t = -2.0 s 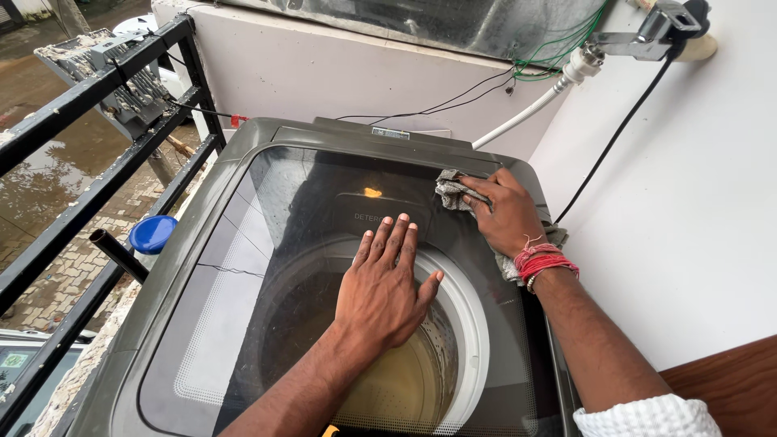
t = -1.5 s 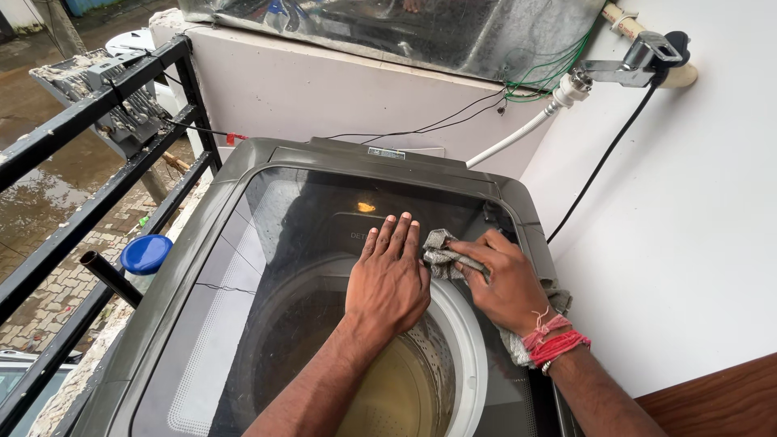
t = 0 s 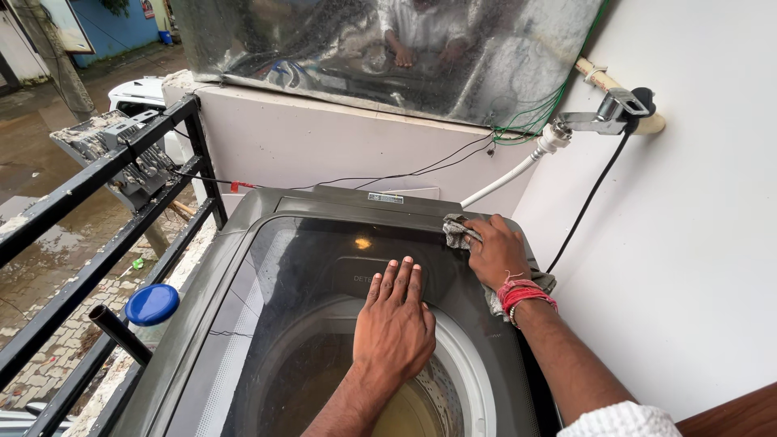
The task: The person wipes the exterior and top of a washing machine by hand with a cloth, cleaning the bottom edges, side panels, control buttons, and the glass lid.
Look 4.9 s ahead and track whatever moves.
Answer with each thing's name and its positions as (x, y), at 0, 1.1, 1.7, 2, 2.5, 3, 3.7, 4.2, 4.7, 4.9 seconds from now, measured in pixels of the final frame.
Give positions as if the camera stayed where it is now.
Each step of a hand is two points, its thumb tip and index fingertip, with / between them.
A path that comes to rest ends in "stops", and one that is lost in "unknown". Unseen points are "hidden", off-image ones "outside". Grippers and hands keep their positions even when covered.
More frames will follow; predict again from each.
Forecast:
grey cleaning cloth: (470, 242) (433, 241) (413, 336) (411, 276) (417, 263) (409, 277) (395, 279) (395, 242) (387, 270) (375, 289)
left hand: (422, 307)/(411, 266) (381, 287)/(378, 255) (365, 286)/(362, 256) (366, 285)/(362, 256) (367, 288)/(364, 258) (366, 288)/(366, 257) (343, 278)/(340, 250) (337, 273)/(329, 246) (329, 277)/(328, 249) (331, 278)/(327, 249)
right hand: (472, 245)/(465, 226) (440, 245)/(418, 229) (421, 335)/(384, 326) (423, 283)/(395, 266) (423, 266)/(402, 249) (421, 282)/(392, 267) (409, 282)/(381, 270) (406, 246)/(382, 234) (399, 276)/(372, 261) (393, 294)/(361, 286)

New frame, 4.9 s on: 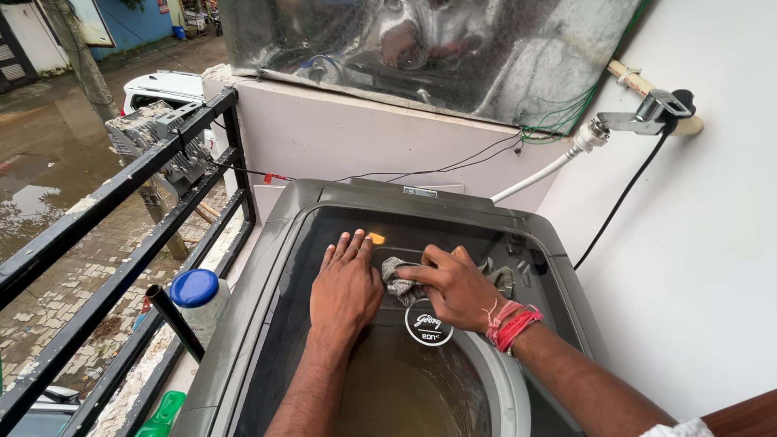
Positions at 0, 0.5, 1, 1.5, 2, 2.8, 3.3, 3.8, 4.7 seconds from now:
grey cleaning cloth: (414, 279) (421, 228) (417, 301) (406, 241) (392, 266) (395, 220) (369, 261) (386, 219) (357, 220)
left hand: (370, 267)/(365, 238) (370, 263)/(365, 233) (360, 264)/(360, 234) (356, 255)/(348, 228) (345, 249)/(345, 227) (345, 252)/(344, 234) (329, 264)/(328, 234) (329, 263)/(327, 235) (312, 261)/(299, 230)
right hand: (432, 286)/(400, 276) (425, 228)/(407, 215) (432, 307)/(400, 295) (415, 245)/(392, 229) (404, 272)/(376, 259) (401, 220)/(379, 203) (374, 267)/(347, 255) (389, 217)/(371, 204) (365, 222)/(340, 208)

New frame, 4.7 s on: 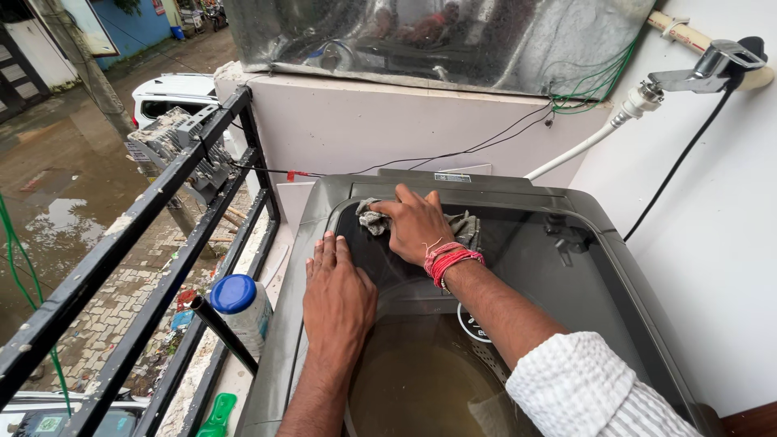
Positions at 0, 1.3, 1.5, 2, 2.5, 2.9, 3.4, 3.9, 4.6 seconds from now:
grey cleaning cloth: (392, 221) (427, 219) (436, 218) (423, 228) (497, 230) (447, 232) (525, 235) (613, 255) (422, 260)
left hand: (352, 269)/(336, 237) (351, 267)/(338, 238) (355, 265)/(338, 233) (378, 238)/(363, 213) (384, 234)/(364, 210) (385, 235)/(366, 209) (382, 237)/(365, 210) (383, 235)/(366, 209) (359, 218)/(362, 208)
right hand: (401, 222)/(374, 210) (427, 219)/(406, 200) (435, 218)/(417, 197) (404, 226)/(397, 208) (479, 222)/(474, 201) (430, 229)/(424, 208) (505, 226)/(506, 209) (594, 240)/(596, 223) (382, 259)/(383, 233)

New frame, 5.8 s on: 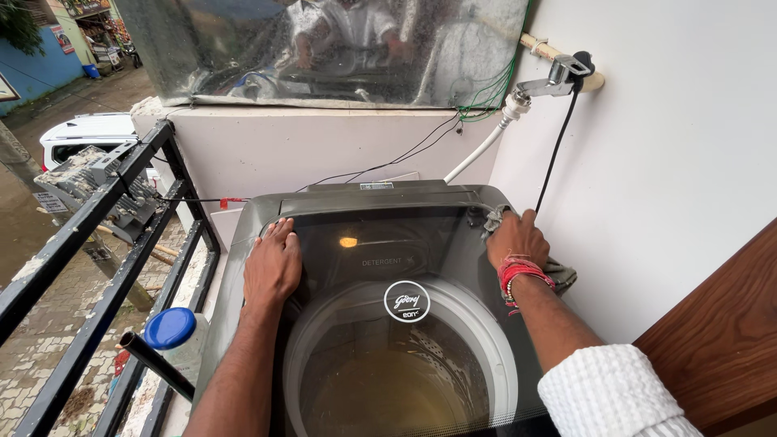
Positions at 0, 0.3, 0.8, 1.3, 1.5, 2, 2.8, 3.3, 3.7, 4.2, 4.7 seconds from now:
grey cleaning cloth: (516, 245) (370, 251) (353, 269) (467, 251) (497, 251) (495, 247) (425, 264) (492, 256) (358, 288) (390, 272) (479, 270)
left hand: (288, 236)/(287, 220) (277, 220)/(289, 220) (296, 232)/(290, 221) (301, 239)/(294, 224) stops
right hand: (497, 234)/(505, 223) (349, 248)/(349, 231) (323, 270)/(324, 241) (441, 239)/(445, 226) (475, 240)/(477, 224) (475, 236)/(476, 222) (401, 258)/(402, 242) (467, 246)/(470, 232) (316, 285)/(321, 263) (368, 268)/(368, 253) (453, 259)/(456, 243)

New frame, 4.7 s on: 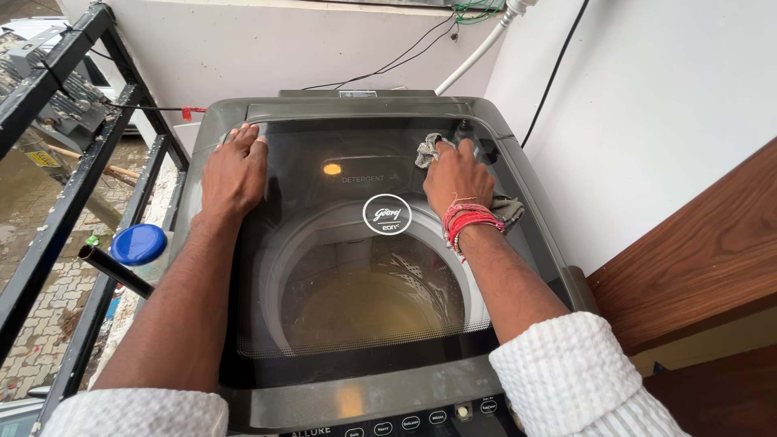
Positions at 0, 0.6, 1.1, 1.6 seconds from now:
grey cleaning cloth: (461, 180) (499, 246) (471, 206) (452, 170)
right hand: (435, 166)/(438, 149) (466, 217)/(474, 203) (444, 179)/(452, 177) (424, 146)/(431, 144)

